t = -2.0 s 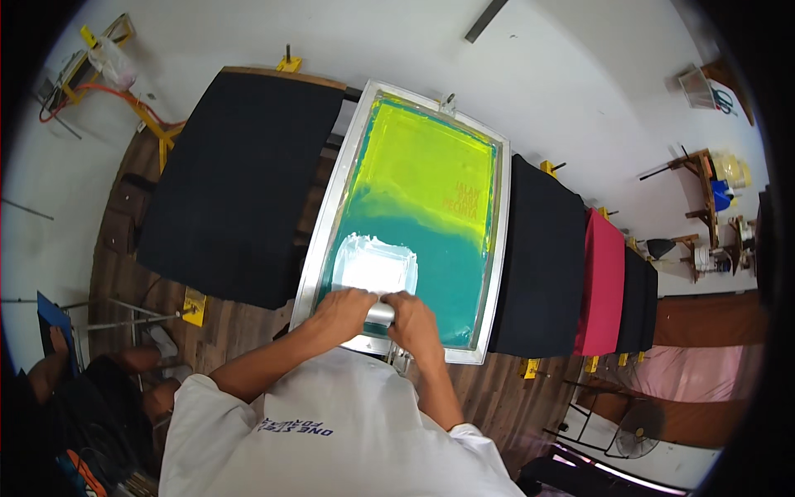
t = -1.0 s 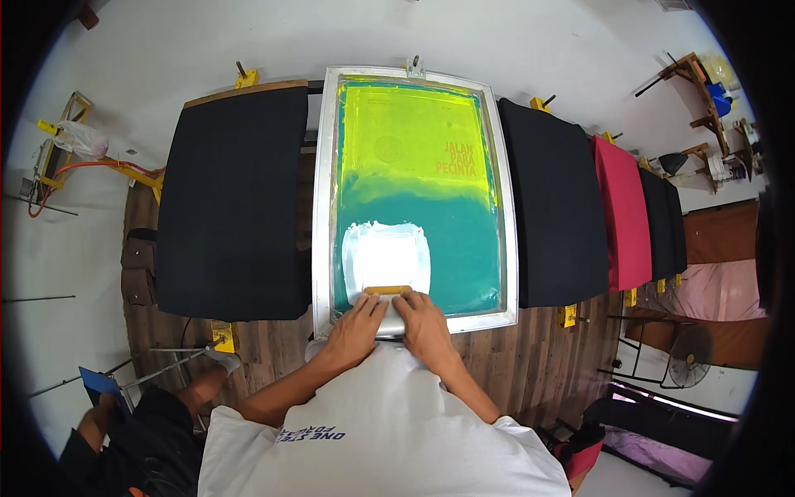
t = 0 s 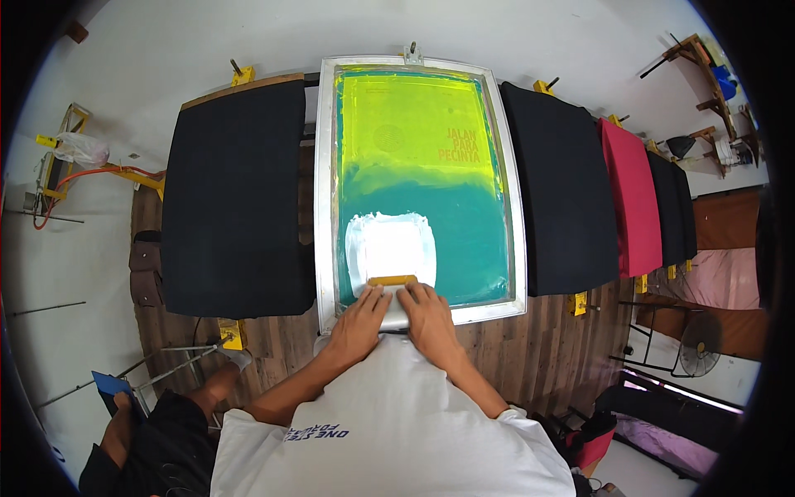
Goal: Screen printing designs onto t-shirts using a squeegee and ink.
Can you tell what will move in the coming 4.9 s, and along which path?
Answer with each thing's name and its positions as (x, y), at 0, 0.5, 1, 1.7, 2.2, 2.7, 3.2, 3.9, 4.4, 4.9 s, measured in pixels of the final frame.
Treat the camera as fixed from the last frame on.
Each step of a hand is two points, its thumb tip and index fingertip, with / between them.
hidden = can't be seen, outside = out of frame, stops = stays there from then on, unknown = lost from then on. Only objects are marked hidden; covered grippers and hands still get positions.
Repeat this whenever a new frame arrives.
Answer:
squeegee with aluminum handle and yellow blade: (394, 302) (392, 272) (391, 262) (391, 263) (393, 262) (391, 271) (391, 275) (392, 281) (390, 277) (391, 285)
left hand: (368, 323)/(385, 293) (368, 291)/(383, 259) (368, 278)/(385, 250) (367, 285)/(385, 253) (368, 286)/(387, 253) (365, 290)/(386, 259) (367, 296)/(387, 267) (367, 301)/(387, 274) (366, 300)/(387, 271) (366, 308)/(387, 278)
right hand: (414, 313)/(402, 292) (412, 280)/(399, 258) (406, 267)/(397, 249) (410, 273)/(397, 251) (412, 277)/(397, 251) (412, 280)/(397, 256) (408, 279)/(398, 262) (412, 288)/(397, 267) stops

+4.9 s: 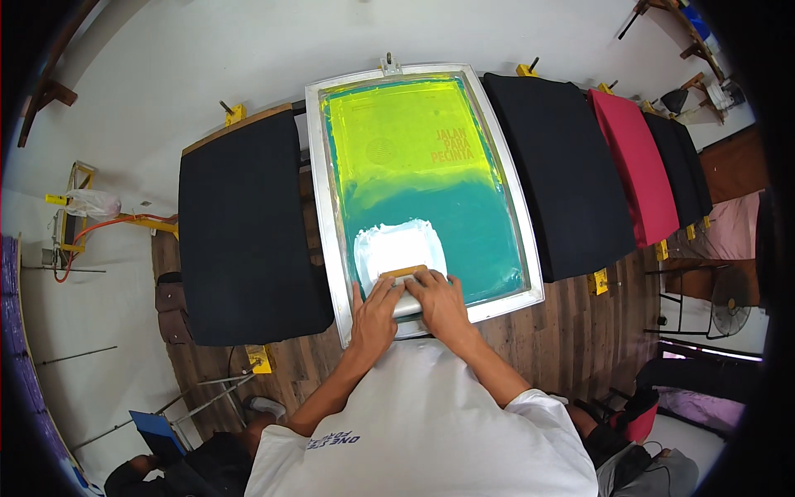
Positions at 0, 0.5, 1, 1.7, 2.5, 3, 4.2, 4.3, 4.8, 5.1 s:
squeegee with aluminum handle and yellow blade: (405, 293) (405, 290) (406, 300) (407, 302) (409, 305) (410, 314) (410, 322) (408, 317) (396, 253) (409, 300)
left hand: (384, 318)/(400, 286) (384, 318)/(400, 286) (385, 322)/(402, 291) (385, 324)/(403, 295) (388, 328)/(403, 300) (388, 333)/(405, 305) (391, 342)/(407, 314) (386, 330)/(402, 302) (375, 268)/(391, 242) (385, 315)/(402, 290)
right hand: (424, 298)/(409, 280) (424, 299)/(410, 281) (425, 305)/(411, 287) (424, 309)/(412, 291) (426, 315)/(413, 296) (427, 317)/(414, 301) (429, 323)/(415, 311) (426, 310)/(411, 301) (419, 256)/(401, 242) (428, 303)/(414, 290)

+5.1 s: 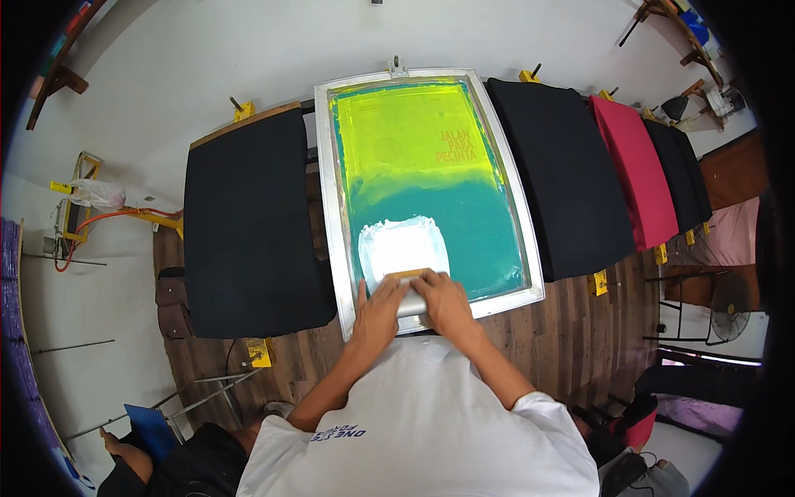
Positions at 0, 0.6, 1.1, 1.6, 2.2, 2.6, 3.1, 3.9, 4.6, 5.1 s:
squeegee with aluminum handle and yellow blade: (411, 296) (390, 242) (410, 308) (402, 243) (416, 303) (406, 253) (422, 272) (426, 273) (418, 265) (419, 275)
left hand: (387, 310)/(404, 285) (373, 255)/(385, 234) (386, 319)/(401, 296) (382, 252)/(396, 231) (393, 313)/(410, 292) (386, 263)/(399, 245) (397, 284)/(410, 268) (400, 288)/(413, 271) (395, 281)/(411, 256) (397, 289)/(410, 268)
right hand: (430, 299)/(417, 286) (413, 246)/(398, 233) (427, 313)/(417, 297) (423, 247)/(410, 232) (436, 306)/(422, 290) (428, 255)/(412, 241) (440, 276)/(420, 261) (445, 278)/(425, 264) (442, 276)/(420, 256) (442, 281)/(421, 266)

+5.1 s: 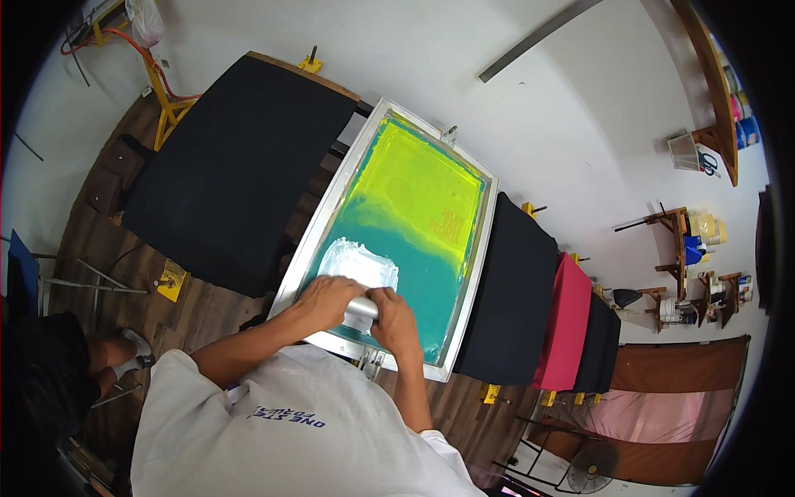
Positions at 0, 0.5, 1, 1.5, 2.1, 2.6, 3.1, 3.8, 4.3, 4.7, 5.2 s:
squeegee with aluminum handle and yellow blade: (363, 306) (361, 322) (379, 258) (366, 293) (357, 321) (345, 324) (365, 270) (345, 319) (357, 303) (351, 283) (348, 279)
left hand: (338, 305)/(359, 295) (337, 321)/(352, 309) (353, 254)/(366, 251) (341, 287)/(359, 280) (328, 319)/(344, 314) (320, 325)/(344, 313) (346, 268)/(361, 265) (324, 317)/(342, 306) (339, 297)/(358, 296) (328, 281)/(359, 276) (324, 271)/(353, 267)
right hand: (378, 322)/(369, 299) (377, 337)/(366, 310) (387, 271)/(380, 252) (375, 304)/(371, 283) (370, 335)/(361, 314) (357, 343)/(357, 318) (378, 285)/(373, 270) (358, 338)/(357, 312) (371, 321)/(370, 305) (363, 300)/(367, 283) (363, 297)/(361, 272)

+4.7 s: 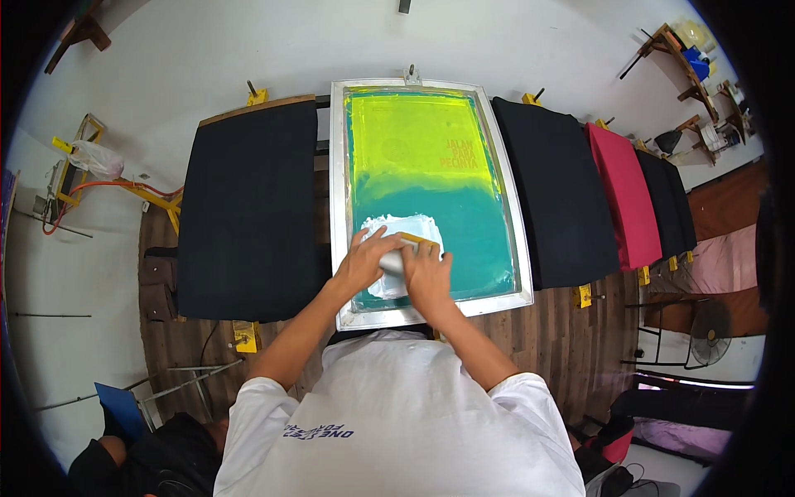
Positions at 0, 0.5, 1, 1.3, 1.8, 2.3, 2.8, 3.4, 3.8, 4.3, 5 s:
squeegee with aluminum handle and yellow blade: (396, 256) (391, 254) (387, 228) (383, 254) (397, 292) (393, 271) (395, 258) (411, 270) (386, 228) (413, 238) (414, 261)
left hand: (376, 266)/(400, 246) (367, 259)/(390, 241) (362, 237)/(378, 227) (360, 266)/(373, 253) (375, 308)/(388, 283) (366, 284)/(390, 259) (381, 272)/(388, 251) (387, 287)/(404, 257) (368, 236)/(382, 222) (392, 244)/(408, 235) (391, 271)/(404, 260)
right hand: (415, 266)/(410, 248) (414, 263)/(399, 242) (406, 241)/(392, 224) (405, 262)/(390, 248) (422, 293)/(402, 281) (404, 280)/(397, 264) (416, 273)/(397, 252) (432, 276)/(411, 258) (410, 234)/(391, 222) (435, 250)/(423, 234) (438, 275)/(423, 259)

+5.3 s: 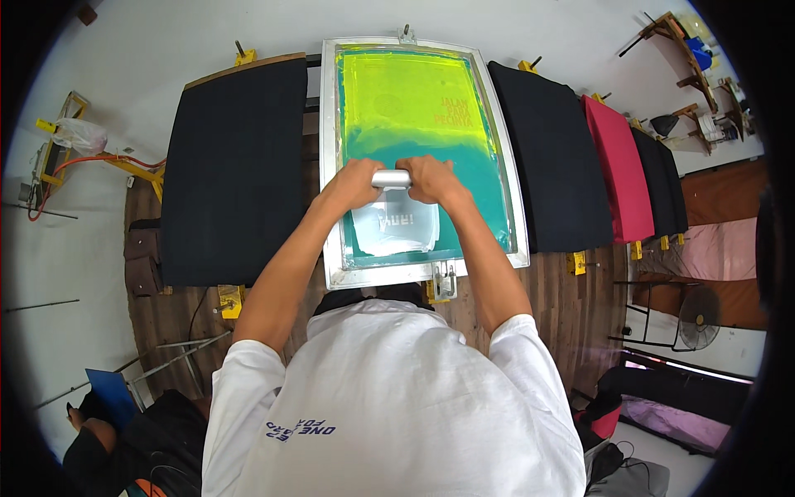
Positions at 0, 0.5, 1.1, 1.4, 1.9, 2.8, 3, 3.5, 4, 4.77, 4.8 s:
squeegee with aluminum handle and yellow blade: (391, 179) (394, 187) (396, 237) (394, 206) (389, 209) (394, 231) (398, 257) (379, 206) (403, 249) (396, 252) (396, 248)
left hand: (375, 191)/(384, 179) (373, 199)/(387, 187) (371, 250)/(391, 227) (371, 213)/(387, 199) (367, 216)/(382, 201) (371, 241)/(390, 221) (374, 262)/(394, 244) (362, 218)/(374, 194) (382, 259)/(397, 233) (370, 257)/(395, 240) (371, 253)/(395, 233)
right hand: (419, 190)/(402, 179) (419, 201)/(405, 185) (410, 250)/(398, 227) (417, 216)/(396, 197) (412, 215)/(395, 200) (416, 246)/(403, 223) (417, 272)/(404, 244) (402, 206)/(385, 196) (425, 255)/(405, 238) (415, 274)/(404, 245) (416, 266)/(405, 238)

